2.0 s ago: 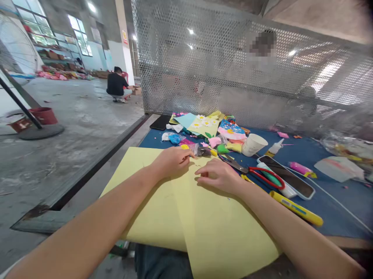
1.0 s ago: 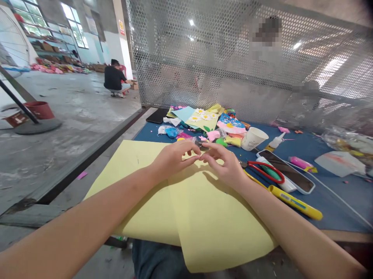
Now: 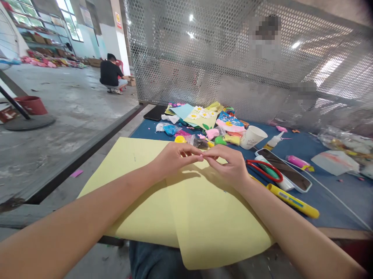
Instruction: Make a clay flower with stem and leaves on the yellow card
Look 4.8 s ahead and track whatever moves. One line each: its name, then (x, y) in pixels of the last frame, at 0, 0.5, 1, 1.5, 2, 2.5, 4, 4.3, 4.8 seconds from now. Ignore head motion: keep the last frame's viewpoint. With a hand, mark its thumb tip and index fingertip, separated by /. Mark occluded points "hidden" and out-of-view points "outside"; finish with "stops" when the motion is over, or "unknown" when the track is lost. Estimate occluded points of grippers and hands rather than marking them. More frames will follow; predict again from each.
yellow clay in clear bag: (180, 139) (180, 139) (180, 139) (180, 139) (180, 139) (180, 139) (179, 144) (183, 153) (187, 163)
left hand: (203, 158)/(204, 158) (200, 157)/(201, 161) (202, 156)/(203, 160) (204, 158)/(204, 154) (203, 155)/(201, 157) (203, 155)/(202, 155) (180, 146)/(181, 142) (182, 156)/(184, 152) (186, 164)/(189, 161)
right hand: (207, 156)/(200, 158) (204, 158)/(197, 157) (205, 157)/(198, 157) (206, 154)/(200, 154) (204, 156)/(201, 153) (205, 155)/(202, 155) (222, 137)/(219, 141) (220, 138)/(217, 132) (216, 141)/(215, 144)

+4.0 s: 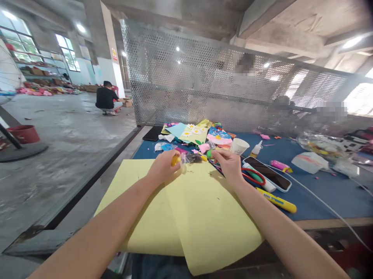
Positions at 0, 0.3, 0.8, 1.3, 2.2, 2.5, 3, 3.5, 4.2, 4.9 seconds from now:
yellow clay in clear bag: (177, 160) (181, 168) (186, 177) stops
yellow card with clay daisies: (194, 133) (194, 133) (194, 133) (194, 133) (194, 133) (194, 133) (187, 129) (185, 130) (186, 130) (180, 131)
left hand: (178, 163)/(179, 159) (181, 171)/(182, 167) (185, 178)/(187, 175) (185, 179)/(188, 175) stops
right hand: (211, 152)/(210, 155) (211, 153)/(208, 148) (208, 155)/(208, 157) (203, 149)/(200, 150) (188, 145)/(185, 145) (183, 143)/(185, 144) (187, 141)/(187, 142) (184, 141)/(185, 139) (191, 143)/(190, 142) (188, 146)/(187, 147)

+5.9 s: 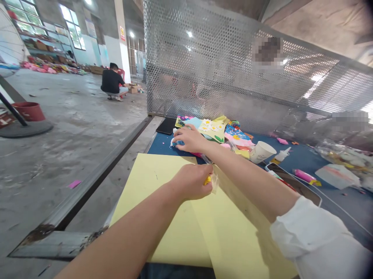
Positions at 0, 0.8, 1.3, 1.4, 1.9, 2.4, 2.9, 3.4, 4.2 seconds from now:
magenta clay in clear bag: (198, 154) (201, 139) (205, 138) (209, 134) (211, 149) (219, 159) (212, 163) (212, 164) (196, 150)
left hand: (208, 182)/(209, 176) (206, 179)/(209, 172) (213, 179)/(209, 171) (213, 175)/(209, 169) (210, 157)/(205, 160) (212, 156)/(207, 159) (207, 163)/(212, 154) (203, 160)/(209, 150) (196, 152)/(195, 146)
right hand: (177, 145)/(173, 145) (204, 139)/(202, 137) (208, 138)/(205, 134) (209, 136)/(210, 128) (215, 149)/(213, 140) (217, 159)/(221, 155) (218, 161)/(212, 163) (208, 167)/(209, 173) (229, 149)/(226, 145)

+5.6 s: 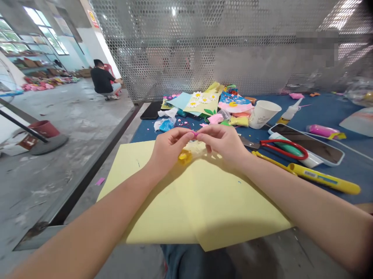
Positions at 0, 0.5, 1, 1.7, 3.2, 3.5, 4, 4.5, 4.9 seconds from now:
magenta clay petal: (195, 134) (192, 133) (197, 137) hidden (198, 137) (195, 137) (192, 138) (193, 139) (195, 143)
left hand: (194, 133)/(195, 137) (195, 133)/(192, 138) (198, 138)/(193, 145) (202, 150)/(203, 149) (199, 142)/(200, 138) (198, 141)/(199, 135) (199, 140)/(197, 139) (200, 141)/(199, 139) (201, 146)/(205, 137)
right hand: (196, 136)/(194, 136) (205, 129)/(202, 130) (198, 141)/(190, 137) (211, 118)/(207, 116) (199, 133)/(202, 148) (203, 132)/(201, 144) (206, 124)/(194, 146) (209, 122)/(198, 150) (193, 143)/(193, 147)

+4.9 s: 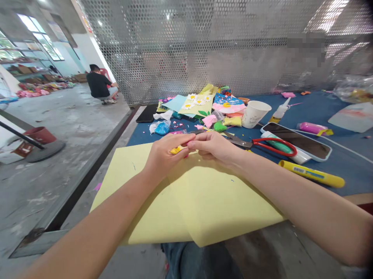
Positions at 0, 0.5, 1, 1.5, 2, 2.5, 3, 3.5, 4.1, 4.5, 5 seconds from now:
right hand: (186, 145)/(186, 149) (195, 127)/(196, 145) (198, 125)/(191, 150) (198, 126)/(198, 154) (197, 127)/(190, 156) (186, 146)/(191, 153) (187, 142)/(196, 151) (198, 123)/(188, 148) (199, 124)/(184, 151) (198, 126)/(190, 157) (198, 127)/(183, 156)

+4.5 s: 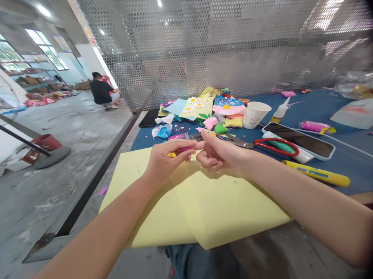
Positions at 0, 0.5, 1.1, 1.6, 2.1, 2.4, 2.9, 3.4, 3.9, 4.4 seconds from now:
magenta clay petal: (184, 150) (183, 149) (186, 146) (190, 150) (204, 185) stops
small magenta clay bit: (188, 160) (188, 160) (188, 160) (188, 160) hidden hidden hidden (188, 158) (189, 152) (189, 154)
left hand: (197, 152)/(197, 144) (196, 153)/(196, 143) (190, 151)/(191, 145) (192, 153)/(194, 149) (205, 189)/(209, 184) (207, 193)/(208, 185) (204, 187)/(206, 184) (190, 160)/(189, 159) (190, 151)/(187, 153) (191, 154)/(187, 154)
right hand: (200, 129)/(193, 160) (200, 131)/(186, 159) (200, 132)/(182, 151) (202, 126)/(186, 138) (201, 127)/(196, 128) (201, 129)/(195, 130) (201, 129)/(194, 132) (197, 157)/(190, 154) (194, 154)/(192, 154) (198, 140)/(203, 150)

